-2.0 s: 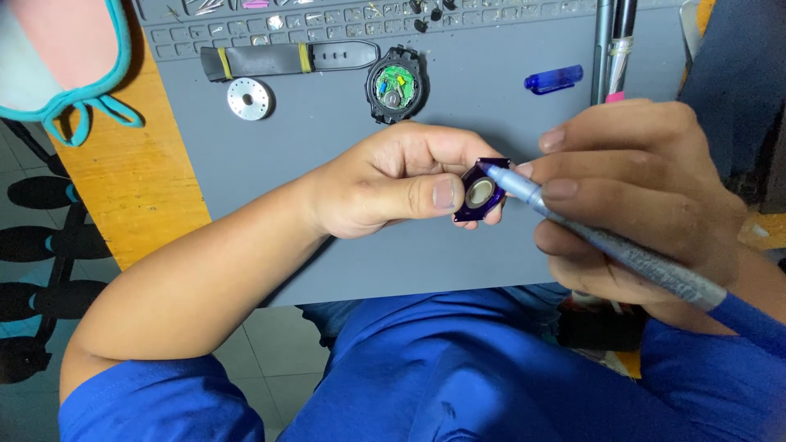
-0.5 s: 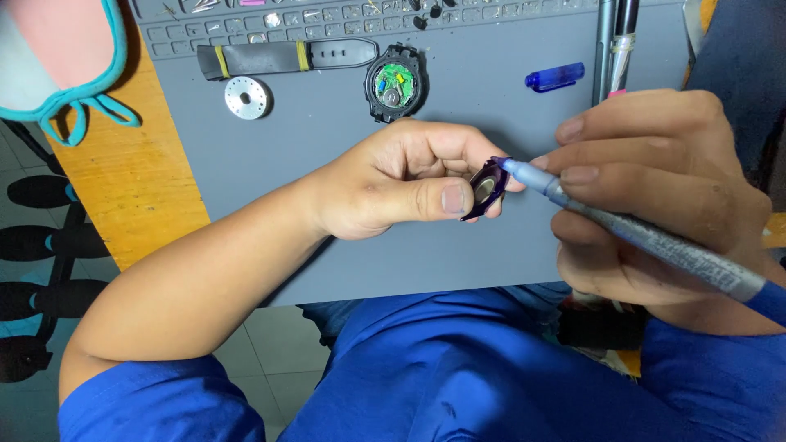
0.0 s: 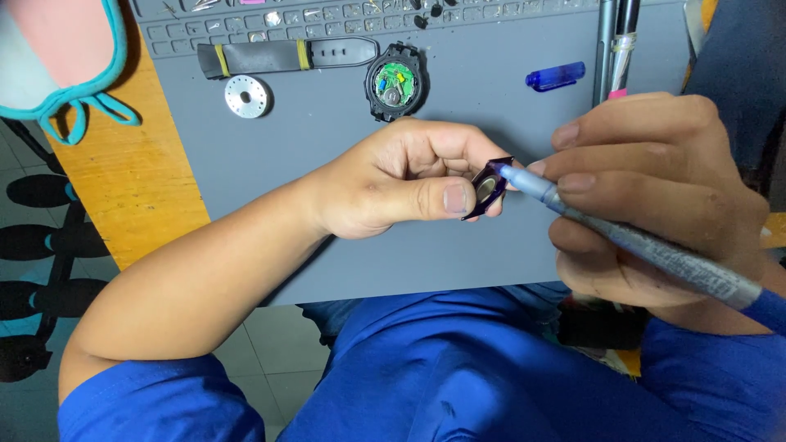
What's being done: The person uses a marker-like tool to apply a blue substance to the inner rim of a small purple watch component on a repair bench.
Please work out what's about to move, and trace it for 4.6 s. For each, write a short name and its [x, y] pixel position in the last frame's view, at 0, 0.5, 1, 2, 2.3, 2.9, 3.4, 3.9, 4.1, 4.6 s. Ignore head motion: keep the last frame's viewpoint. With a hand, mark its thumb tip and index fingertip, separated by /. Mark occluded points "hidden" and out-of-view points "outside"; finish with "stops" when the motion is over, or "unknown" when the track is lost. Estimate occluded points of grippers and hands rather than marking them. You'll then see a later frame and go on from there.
blue and silver marker: [647, 247] [652, 239] [630, 271] [629, 257] [624, 265] [631, 261] [627, 270] [625, 270] [630, 259] [635, 265]
left hand: [469, 199]/[506, 189] [465, 193]/[514, 186] [459, 189]/[508, 178] [454, 178]/[498, 196] [453, 179]/[490, 204] [452, 184]/[497, 197] [451, 181]/[491, 203] [454, 183]/[493, 204] [453, 187]/[499, 202] [451, 189]/[501, 202]
right hand: [551, 224]/[567, 181] [561, 221]/[574, 179] [530, 239]/[539, 192] [539, 226]/[546, 188] [529, 232]/[534, 192] [534, 230]/[545, 188] [530, 239]/[536, 194] [531, 240]/[539, 198] [537, 228]/[543, 186] [539, 241]/[544, 194]

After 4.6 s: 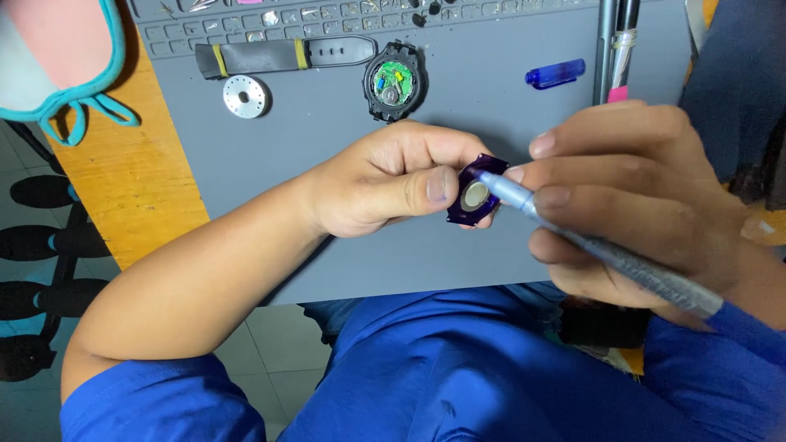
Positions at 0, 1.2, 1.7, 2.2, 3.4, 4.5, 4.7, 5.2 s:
blue and silver marker: [634, 264] [632, 264] [642, 258] [555, 187] [645, 266] [641, 270] [633, 274] [628, 274]
left hand: [447, 188]/[499, 201] [448, 190]/[489, 208] [452, 188]/[496, 202] [447, 179]/[512, 196] [450, 233]/[516, 180] stops
right hand: [537, 240]/[541, 192] [534, 238]/[539, 194] [544, 228]/[553, 186] [459, 232]/[522, 167] [556, 240]/[561, 193] [551, 238]/[549, 197] [549, 249]/[549, 199] [539, 247]/[542, 206]

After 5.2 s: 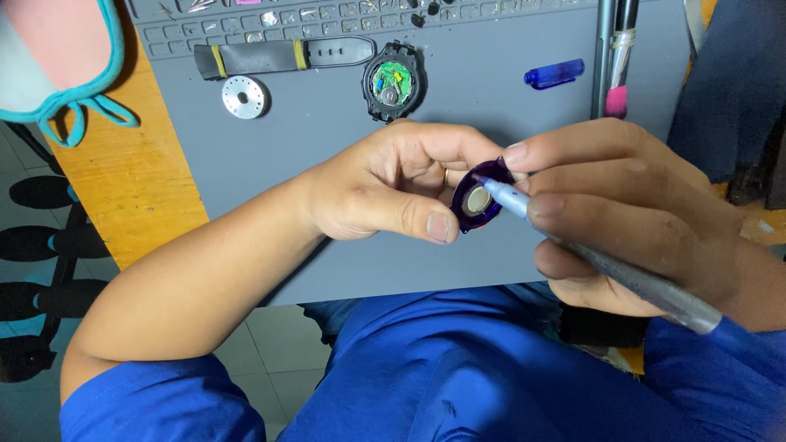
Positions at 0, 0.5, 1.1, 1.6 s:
blue and silver marker: [626, 275] [628, 274] [640, 266] [638, 260]
right hand: [538, 248]/[541, 207] [540, 251]/[542, 202] [552, 234]/[556, 191] [551, 225]/[560, 186]

